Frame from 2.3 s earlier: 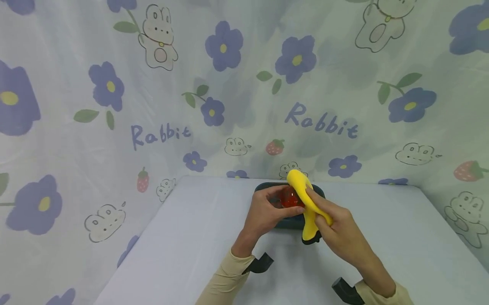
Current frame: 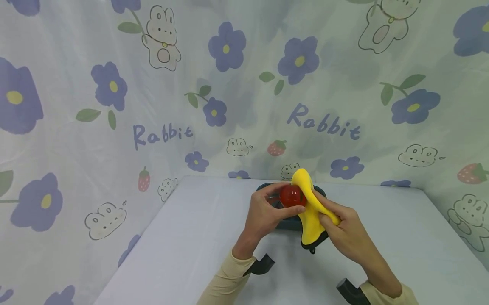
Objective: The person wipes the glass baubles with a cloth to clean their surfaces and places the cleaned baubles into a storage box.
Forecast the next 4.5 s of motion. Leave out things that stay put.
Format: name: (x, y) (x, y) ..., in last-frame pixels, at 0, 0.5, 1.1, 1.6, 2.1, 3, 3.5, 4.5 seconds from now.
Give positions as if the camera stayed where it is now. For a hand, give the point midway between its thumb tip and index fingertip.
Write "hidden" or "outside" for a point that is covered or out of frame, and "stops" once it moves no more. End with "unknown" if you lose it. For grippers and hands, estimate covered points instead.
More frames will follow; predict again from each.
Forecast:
red glass ball: (292, 197) (295, 207) (302, 211) (295, 199) (287, 196) (294, 208) (297, 204) (289, 199)
yellow cloth with black trim: (311, 210) (308, 206) (315, 216) (304, 218) (304, 215) (308, 207) (308, 215) (309, 209)
left hand: (290, 197) (297, 209) (301, 211) (293, 198) (285, 196) (297, 214) (297, 205) (288, 200)

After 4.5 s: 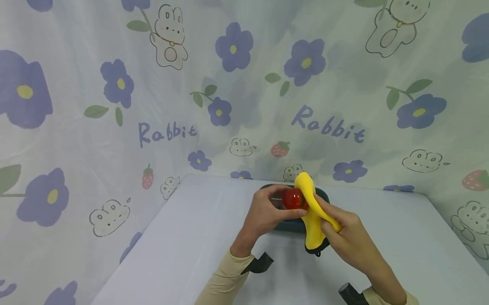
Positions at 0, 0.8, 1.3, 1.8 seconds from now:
red glass ball: (293, 200) (302, 212) (307, 212) (302, 206)
yellow cloth with black trim: (313, 211) (314, 210) (321, 219) (308, 226)
left hand: (292, 202) (304, 216) (306, 214) (300, 206)

